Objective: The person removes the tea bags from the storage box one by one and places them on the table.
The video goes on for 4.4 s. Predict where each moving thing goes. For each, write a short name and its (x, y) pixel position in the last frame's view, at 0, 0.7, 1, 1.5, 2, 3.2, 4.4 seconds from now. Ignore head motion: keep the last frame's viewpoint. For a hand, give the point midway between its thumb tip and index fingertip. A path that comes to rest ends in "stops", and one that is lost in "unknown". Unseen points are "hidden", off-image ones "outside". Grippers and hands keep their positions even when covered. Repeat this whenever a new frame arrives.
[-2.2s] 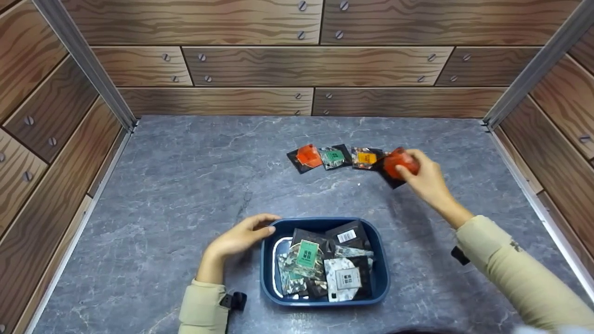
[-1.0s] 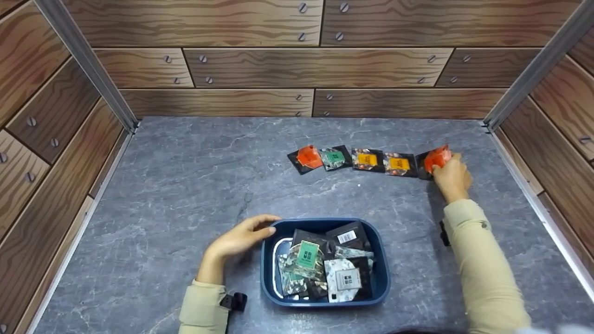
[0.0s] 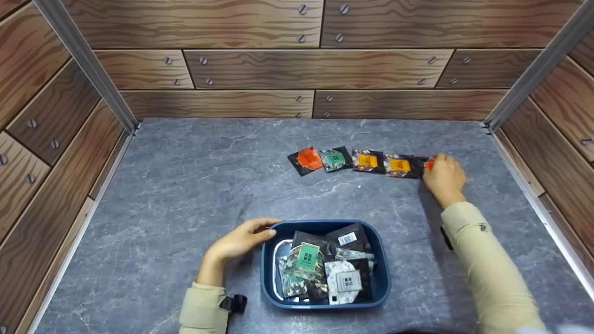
white and black tea bag: (347, 281) (347, 281) (347, 281) (347, 281) (342, 295) (336, 294) (323, 198)
right hand: (436, 169) (385, 181) (363, 203) (338, 249) (338, 279) (339, 277) (329, 195)

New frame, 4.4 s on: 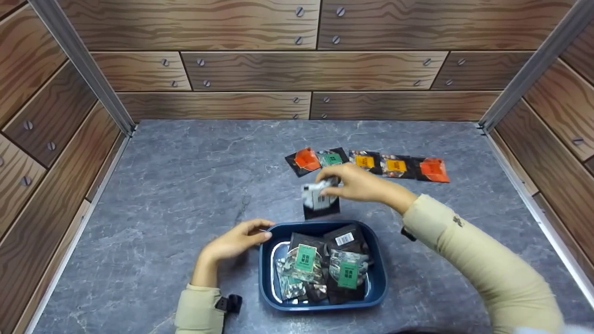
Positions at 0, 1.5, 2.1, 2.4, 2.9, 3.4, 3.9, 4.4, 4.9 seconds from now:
green and black tea bag: (348, 276) (348, 276) (348, 276) (348, 276) (348, 276) (348, 276) (346, 284) stops
right hand: (326, 195) (319, 182) (327, 194) (328, 217) (326, 246) (334, 265) (341, 270) (340, 273) (345, 274)

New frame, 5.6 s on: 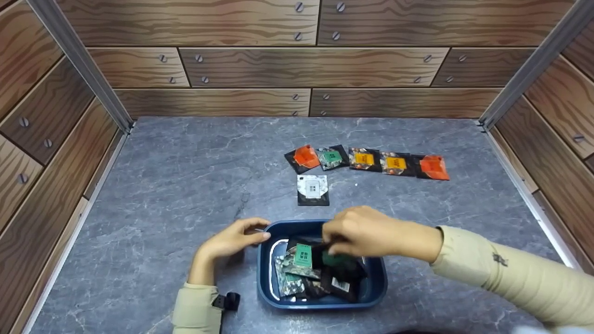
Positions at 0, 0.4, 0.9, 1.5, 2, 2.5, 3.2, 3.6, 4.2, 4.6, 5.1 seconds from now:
green and black tea bag: (339, 263) (332, 206) (347, 179) (344, 184) stops
right hand: (336, 250) (342, 203) (359, 176) (361, 183) (362, 181) (353, 187) (321, 230) (313, 251) (306, 266) (308, 265) (307, 257)

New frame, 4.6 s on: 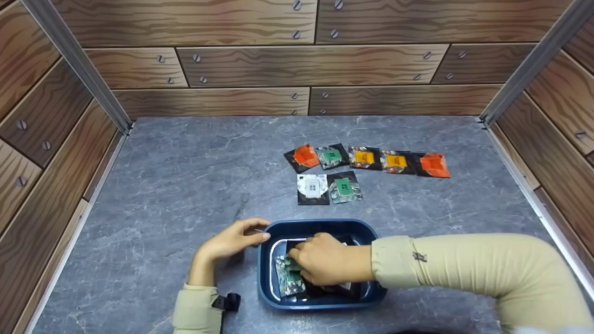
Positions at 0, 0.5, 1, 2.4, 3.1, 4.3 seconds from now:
green and black tea bag: (293, 261) (296, 255) (303, 254) (369, 184) (372, 186) (375, 187)
right hand: (308, 265) (307, 257) (314, 249) (379, 185) (379, 195) (364, 210)

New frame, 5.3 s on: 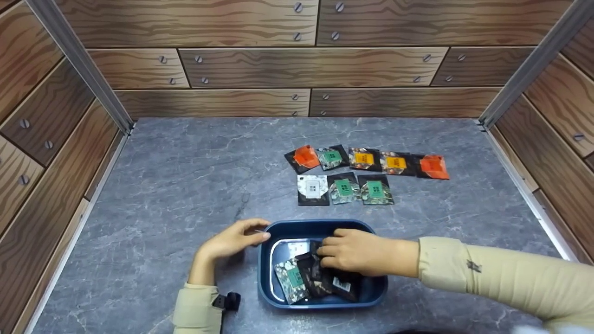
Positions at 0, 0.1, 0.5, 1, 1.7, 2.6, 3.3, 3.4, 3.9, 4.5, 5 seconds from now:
red and black tea bag with barcode: (345, 274) (345, 274) (347, 274) (347, 270) (347, 263) (368, 199) (399, 186) (400, 186) (402, 189) stops
right hand: (340, 264) (339, 265) (341, 260) (345, 258) (357, 248) (384, 200) (412, 189) (415, 188) (417, 192) (409, 204) (407, 202)

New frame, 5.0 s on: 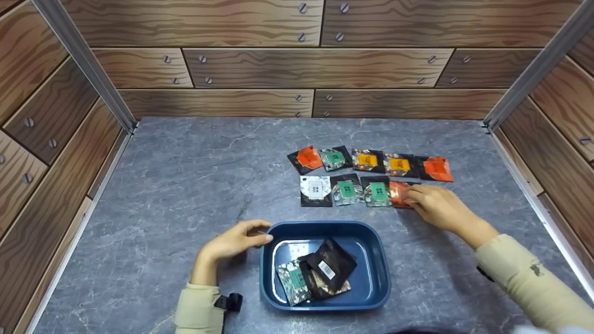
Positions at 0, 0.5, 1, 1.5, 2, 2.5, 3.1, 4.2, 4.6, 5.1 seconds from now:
green and black tea bag with barcode: (332, 264) (332, 264) (332, 264) (332, 264) (329, 246) (333, 241) (329, 243) (365, 228) (387, 214) (406, 195)
right hand: (411, 204) (385, 215) (359, 239) (342, 264) (331, 290) (331, 287) (339, 276) (370, 248) (393, 223) (418, 202)

